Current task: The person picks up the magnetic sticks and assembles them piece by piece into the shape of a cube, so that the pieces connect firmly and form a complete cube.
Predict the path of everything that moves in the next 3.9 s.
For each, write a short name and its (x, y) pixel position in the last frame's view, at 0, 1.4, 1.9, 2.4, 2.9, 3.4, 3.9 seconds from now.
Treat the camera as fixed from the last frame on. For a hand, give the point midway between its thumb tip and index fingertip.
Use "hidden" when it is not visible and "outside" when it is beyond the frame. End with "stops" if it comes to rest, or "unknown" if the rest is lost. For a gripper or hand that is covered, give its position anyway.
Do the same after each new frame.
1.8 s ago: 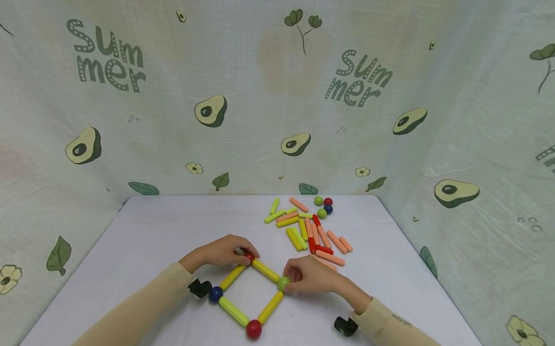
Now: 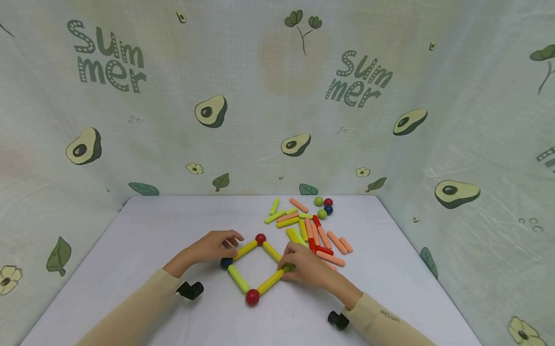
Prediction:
long peach magnetic stick: (323, 236) (323, 235) (324, 237) (319, 232) (297, 234) (276, 245) (283, 232)
right hand: (280, 279) (325, 239) (324, 239) (321, 234) (297, 234) (277, 244) (282, 236)

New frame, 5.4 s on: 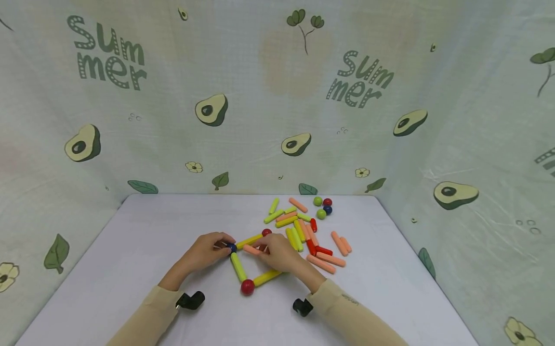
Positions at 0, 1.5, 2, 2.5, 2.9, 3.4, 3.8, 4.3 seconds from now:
short red magnetic stick: (314, 225) (314, 225) (314, 222) (314, 224) (316, 230) (287, 245) (272, 257) (271, 258)
left hand: (232, 250) (243, 256) stops
right hand: (254, 255) (264, 246) (314, 223) (317, 228) (315, 233) (288, 249) (273, 263) (273, 264)

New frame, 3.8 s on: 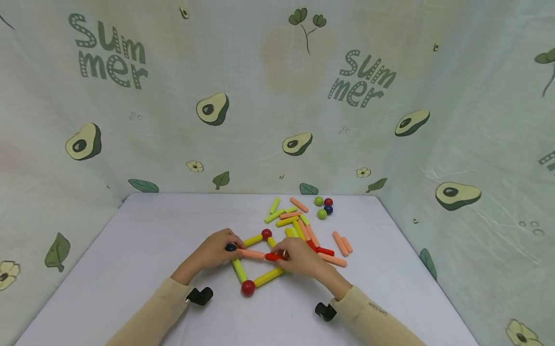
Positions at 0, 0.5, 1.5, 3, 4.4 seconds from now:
square frame of magnetic sticks and balls: (258, 261) (259, 262) (260, 261) (258, 253) (255, 251)
long peach magnetic stick: (334, 260) (334, 260) (334, 260) (329, 259) (281, 254)
left hand: (243, 256) (244, 256) (244, 252) (240, 274) (235, 269)
right hand: (274, 262) (273, 263) (274, 265) (333, 263) (282, 260)

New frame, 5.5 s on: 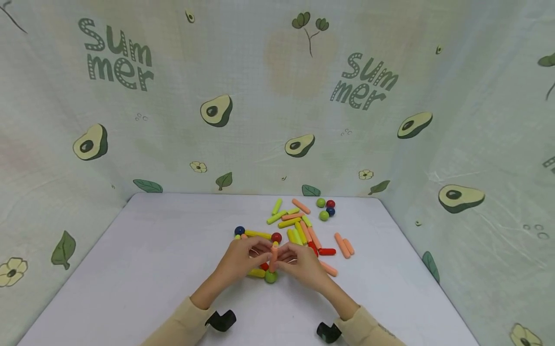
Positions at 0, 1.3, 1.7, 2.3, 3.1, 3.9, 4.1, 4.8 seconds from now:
green magnetic ball: (323, 216) (323, 216) (324, 216) (319, 222) (283, 235) (280, 237) stops
left hand: (274, 255) (276, 256) (277, 256) (277, 256) (277, 255) (277, 244) stops
right hand: (274, 264) (325, 249) (327, 219) (319, 224) (286, 240) stops

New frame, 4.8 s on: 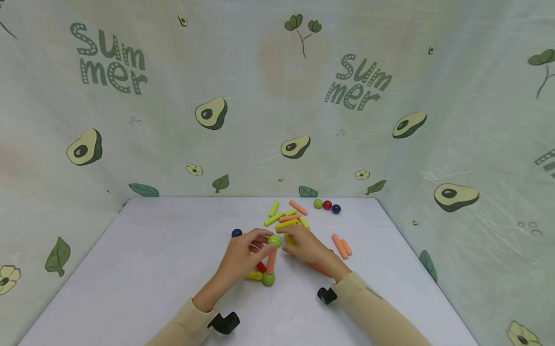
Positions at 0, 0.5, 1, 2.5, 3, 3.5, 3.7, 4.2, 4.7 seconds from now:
short red magnetic stick: (261, 267) (259, 271) (247, 268) hidden hidden hidden hidden (246, 268) (246, 268)
long peach magnetic stick: (271, 260) (268, 265) (252, 267) (245, 268) (244, 269) stops
green magnetic ball: (275, 240) (270, 243) (258, 243) (249, 247) (247, 248) (245, 248) (243, 248) stops
long peach magnetic stick: (321, 269) hidden hidden (298, 253) (272, 245) (265, 244) stops
left hand: (275, 245) (270, 247) (258, 247) (252, 251) (250, 252) (251, 252) stops
right hand: (280, 243) (278, 252) (277, 261) (298, 259) (272, 251) (267, 250) (265, 250) (275, 244) (321, 219)

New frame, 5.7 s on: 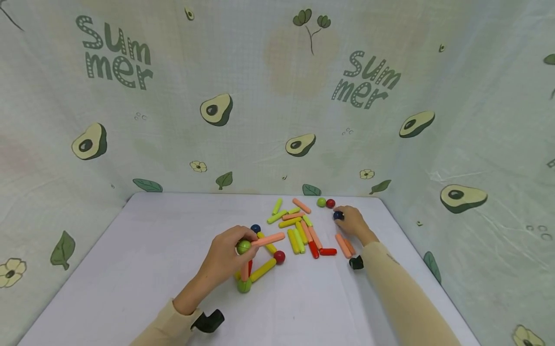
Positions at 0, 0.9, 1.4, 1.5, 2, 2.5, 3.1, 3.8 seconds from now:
dark blue magnetic ball: (338, 215) (295, 228) (289, 230) (289, 230) (287, 230) (285, 229) stops
left hand: (259, 248) (258, 248) (259, 247) (258, 247) (277, 237) (282, 232) stops
right hand: (338, 218) (294, 232) (287, 234) (287, 233) (286, 233) (286, 233) (307, 241) (302, 251)

